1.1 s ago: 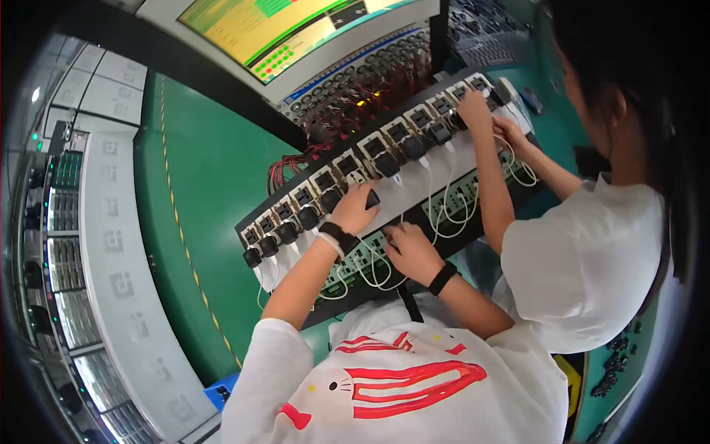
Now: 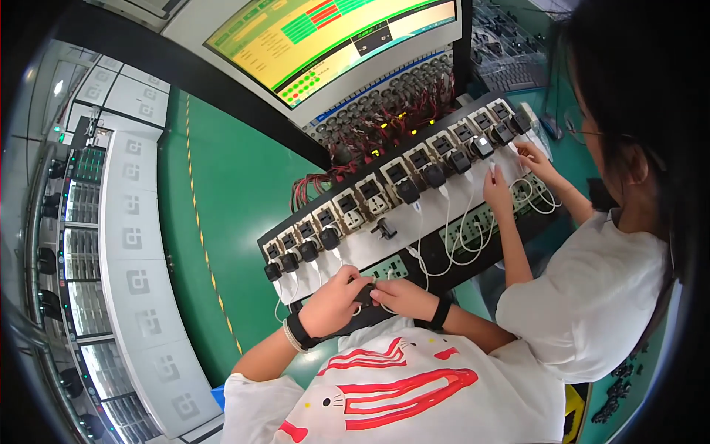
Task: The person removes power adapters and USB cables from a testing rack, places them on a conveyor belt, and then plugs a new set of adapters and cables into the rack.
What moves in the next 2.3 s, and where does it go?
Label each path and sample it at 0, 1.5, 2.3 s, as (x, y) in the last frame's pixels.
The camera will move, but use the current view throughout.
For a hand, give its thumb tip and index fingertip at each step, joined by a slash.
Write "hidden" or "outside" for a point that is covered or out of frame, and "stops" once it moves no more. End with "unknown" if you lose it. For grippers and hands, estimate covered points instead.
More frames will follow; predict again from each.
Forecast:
black power adapter: (364, 294) (364, 309) hidden
white USB cable: (384, 305) (376, 285) (385, 307)
left hand: (358, 306)/(369, 284) (365, 311)/(357, 299) (284, 276)/(280, 270)
right hand: (369, 295)/(375, 301) (367, 309)/(369, 313) (396, 293)/(398, 307)

